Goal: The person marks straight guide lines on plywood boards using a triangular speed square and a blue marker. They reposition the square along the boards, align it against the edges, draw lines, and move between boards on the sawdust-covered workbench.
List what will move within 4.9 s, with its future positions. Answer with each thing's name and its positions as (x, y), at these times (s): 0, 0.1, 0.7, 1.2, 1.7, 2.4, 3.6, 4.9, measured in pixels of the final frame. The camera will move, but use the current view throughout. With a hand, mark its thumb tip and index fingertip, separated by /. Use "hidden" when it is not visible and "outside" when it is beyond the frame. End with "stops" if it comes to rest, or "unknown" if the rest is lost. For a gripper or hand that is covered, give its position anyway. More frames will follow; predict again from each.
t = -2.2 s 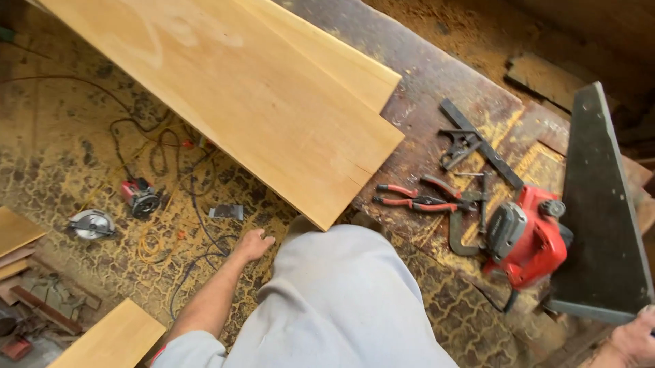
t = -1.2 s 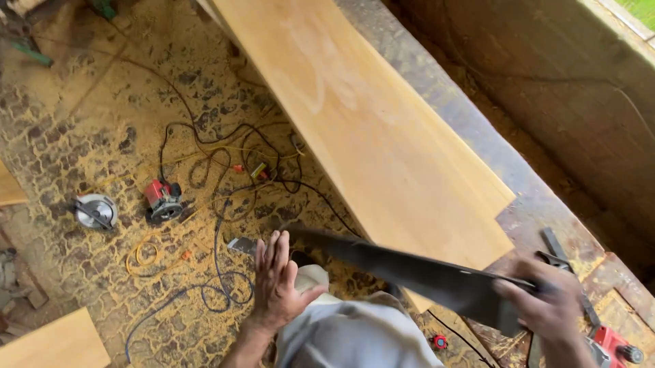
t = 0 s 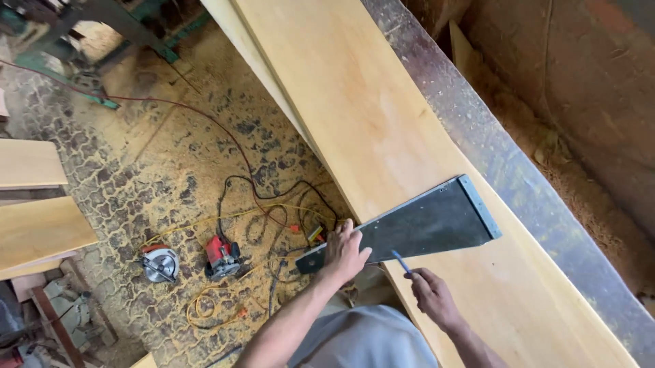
black triangular square: (420, 227) (415, 224) (418, 222) (432, 201) (420, 196) (418, 194) stops
blue marker pen: (403, 264) (388, 269) (323, 248) (335, 222) (337, 221) (331, 218) (328, 215) (403, 144)
left hand: (371, 253)/(360, 246) (375, 272)/(369, 265) (334, 242)/(327, 241) (347, 216)/(340, 219) (349, 219)/(338, 226) (342, 212)/(338, 216) (342, 210)/(339, 212) (413, 146)/(417, 143)
right hand: (415, 277)/(407, 282) (400, 274)/(397, 275) (470, 222)/(487, 208) (489, 189)/(498, 183) (473, 182)/(480, 172) (472, 178)/(477, 171) (471, 176)/(478, 170) (442, 188)/(485, 159)

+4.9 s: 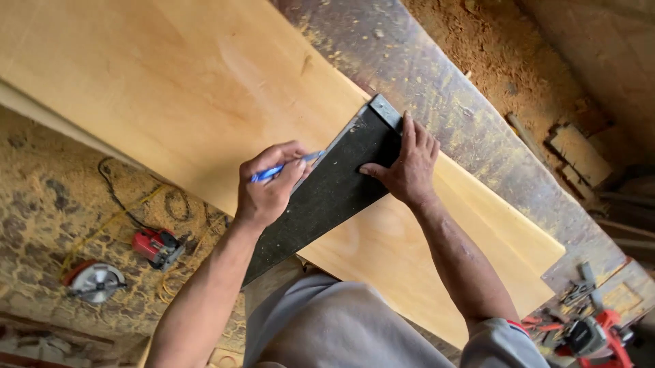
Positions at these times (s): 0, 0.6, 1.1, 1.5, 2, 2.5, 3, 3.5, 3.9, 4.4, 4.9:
black triangular square: (333, 189) (335, 191) (328, 193) (329, 189) (342, 198) (347, 202) (356, 218) (374, 220) (398, 287) (221, 192) (275, 118)
blue marker pen: (285, 167) (356, 119) (268, 231) (227, 263) (244, 265) (236, 266) (254, 335) (308, 315) (355, 365) (262, 303) (222, 255)
left hand: (300, 165)/(304, 155) (365, 118)/(367, 107) (273, 226)/(271, 220) (239, 258)/(233, 265) (257, 256)/(249, 270) (248, 256)/(242, 265) (267, 345)/(266, 307) (274, 324)/(271, 323) (294, 365)/(303, 336) (266, 82)/(245, 62) (345, 67)/(342, 48)
right hand: (362, 171)/(409, 113) (362, 171)/(409, 114) (363, 169)/(408, 113) (380, 151)/(404, 112) (406, 142)/(409, 125) (413, 149)/(423, 134) (245, 315)/(248, 291) (284, 306)/(314, 297) (343, 345)/(354, 327) (246, 283)/(247, 274) (223, 231)/(229, 229)

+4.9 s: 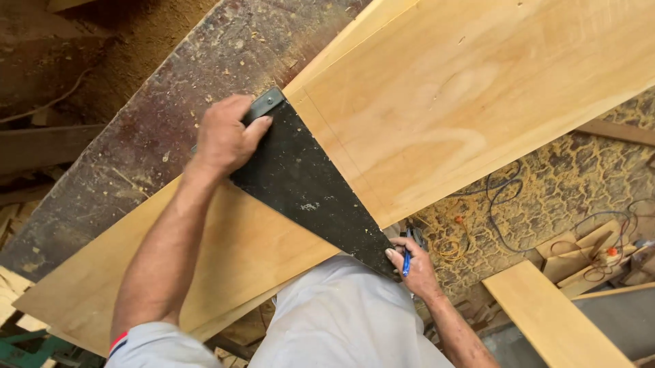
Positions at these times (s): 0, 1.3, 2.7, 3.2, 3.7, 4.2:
blue marker pen: (406, 262) (404, 250) (405, 247) (404, 246) (407, 246) (400, 195)
left hand: (266, 117)/(249, 114) (264, 119)/(253, 120) (264, 117)/(244, 128) (263, 115)/(241, 127) (276, 122)/(249, 125) (293, 140)/(248, 115)
right hand: (386, 251)/(389, 243) (387, 238)/(389, 233) (385, 237)/(389, 237) (386, 238)/(390, 236) (390, 236)/(393, 233) (382, 179)/(384, 169)

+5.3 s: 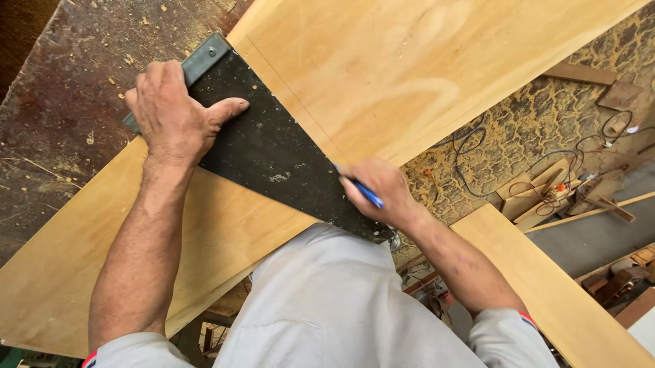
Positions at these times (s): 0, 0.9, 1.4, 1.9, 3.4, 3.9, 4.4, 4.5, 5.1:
black triangular square: (264, 148) (273, 148) (216, 206) (231, 183) (266, 154) (272, 161) (264, 161) stops
blue marker pen: (361, 189) (385, 221) (360, 235) (367, 234) (379, 216) (393, 203) (285, 113) (296, 129) (302, 118)
left hand: (245, 110)/(186, 74) (215, 73)/(190, 86) (127, 162)/(108, 171) (148, 125)/(125, 115) (211, 76)/(199, 81) (262, 120)/(199, 82) stops
right hand: (345, 182)/(344, 174) (370, 207)/(369, 201) (343, 231)/(344, 223) (348, 229)/(349, 221) (363, 204)/(362, 199) (378, 185)/(375, 172) (269, 104)/(266, 96) (283, 121)/(280, 114) (280, 111)/(280, 104)

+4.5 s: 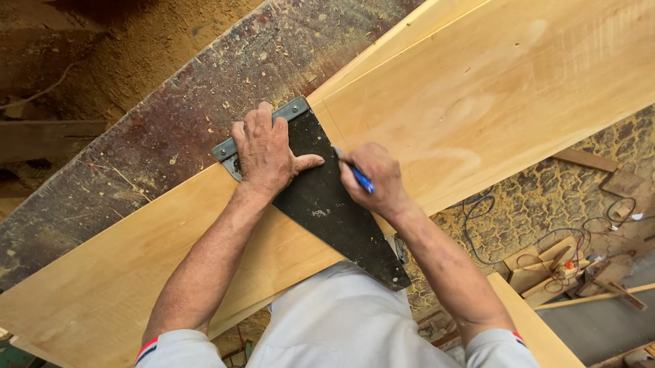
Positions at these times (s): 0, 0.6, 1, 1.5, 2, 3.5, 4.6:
black triangular square: (317, 194) (319, 193) (318, 192) (320, 190) (317, 189) (302, 360) (370, 353)
blue marker pen: (355, 172) (360, 164) (362, 173) (358, 167) (387, 213) (478, 280) (479, 232)
left hand: (322, 164)/(282, 127) (323, 163)/(282, 125) (324, 162)/(284, 126) (322, 160)/(282, 125) (323, 161)/(282, 125) outside (368, 353)/(364, 353)
right hand: (345, 164)/(345, 159) (344, 157)/(345, 151) (348, 165)/(350, 159) (342, 156)/(346, 149) (372, 204)/(374, 200) (465, 282)/(463, 273) (465, 235)/(470, 235)

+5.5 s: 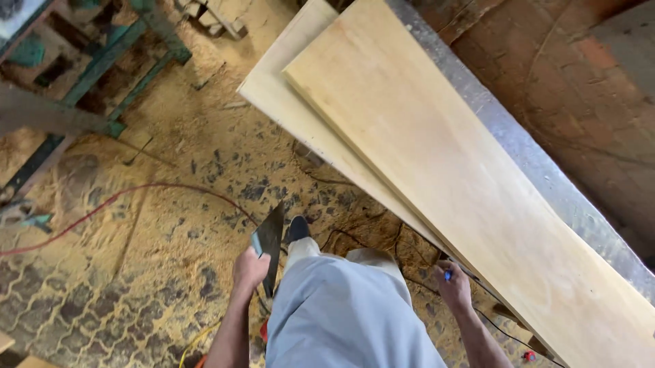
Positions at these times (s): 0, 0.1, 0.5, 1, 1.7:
black triangular square: (270, 243) (265, 246) (258, 225) (249, 210) (251, 197)
blue marker pen: (447, 274) (441, 264) (455, 176) (479, 122) (462, 136)
long light wooden board: (471, 189) (471, 189) (471, 189) (449, 179) (435, 177)
left hand: (264, 255)/(257, 255) (259, 256)/(251, 259) (254, 234)/(246, 243) (229, 219)/(222, 218) (244, 197)/(231, 201)
right hand: (434, 269)/(436, 266) (430, 255)/(432, 250) (440, 177)/(448, 166) (467, 118)/(474, 112) (445, 131)/(455, 124)

